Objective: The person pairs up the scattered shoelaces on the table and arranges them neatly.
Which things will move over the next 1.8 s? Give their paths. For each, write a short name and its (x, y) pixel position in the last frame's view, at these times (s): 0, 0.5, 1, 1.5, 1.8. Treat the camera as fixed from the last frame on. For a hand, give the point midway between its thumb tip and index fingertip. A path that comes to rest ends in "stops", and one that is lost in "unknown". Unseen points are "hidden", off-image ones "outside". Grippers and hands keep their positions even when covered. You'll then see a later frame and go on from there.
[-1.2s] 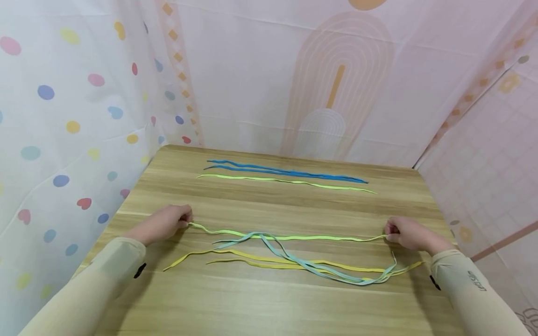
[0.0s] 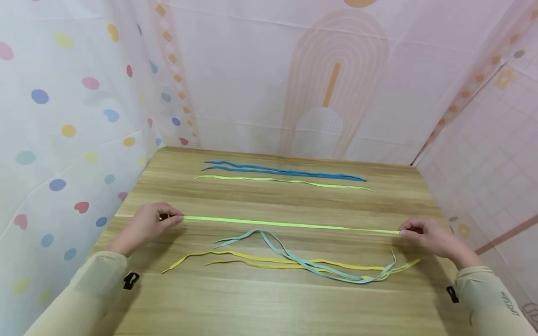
neon green shoelace: (291, 225) (291, 218) (290, 207) (289, 195) (285, 183)
left hand: (173, 218) (170, 210) (172, 197) (179, 182) (179, 176)
right hand: (385, 234) (386, 225) (383, 207) (373, 197) (365, 193)

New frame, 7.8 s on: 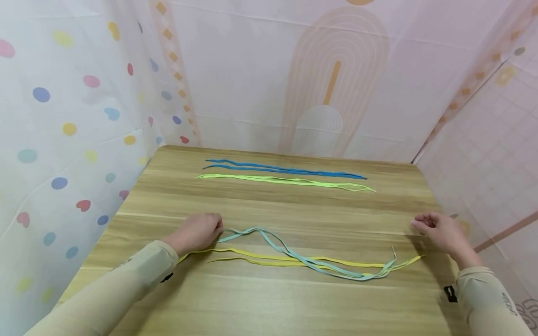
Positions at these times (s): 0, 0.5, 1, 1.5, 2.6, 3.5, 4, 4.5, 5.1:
pale mint shoelace: (301, 259) (298, 255) (293, 252) (289, 250) (283, 247) (282, 247) (281, 247) (283, 247) (284, 237)
left hand: (209, 229) (198, 211) (188, 211) (184, 212) (179, 210) (177, 212) stops
right hand: (400, 219) (397, 222) (395, 225) (391, 226) (333, 262) (350, 271) (351, 276) (361, 278) (370, 256)

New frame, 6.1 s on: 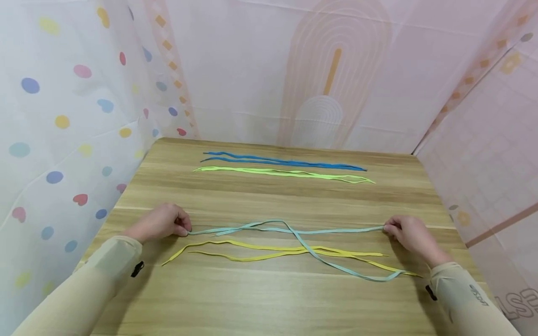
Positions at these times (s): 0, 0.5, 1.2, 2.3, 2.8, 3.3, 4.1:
pale mint shoelace: (308, 249) (308, 249) (310, 247) (307, 236) stops
right hand: (371, 228) (374, 229) (374, 273) (376, 221) (370, 236) unknown

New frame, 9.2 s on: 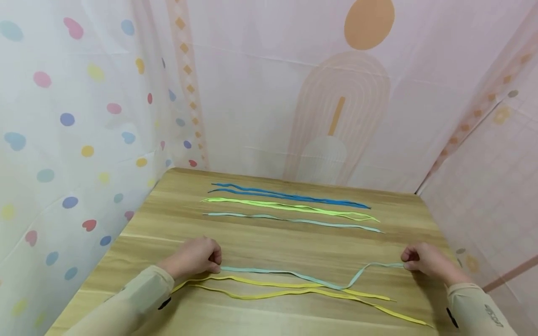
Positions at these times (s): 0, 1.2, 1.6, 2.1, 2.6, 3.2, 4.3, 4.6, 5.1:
pale mint shoelace: (314, 279) (310, 259) (303, 242) (294, 226) stops
left hand: (207, 268) (199, 251) (192, 231) (187, 219) (189, 218) (192, 218) (170, 237) (164, 272) (166, 279)
right hand: (390, 261) (396, 257) (391, 247) (379, 238) (380, 236) (373, 235) (396, 244) (408, 262) (398, 283)

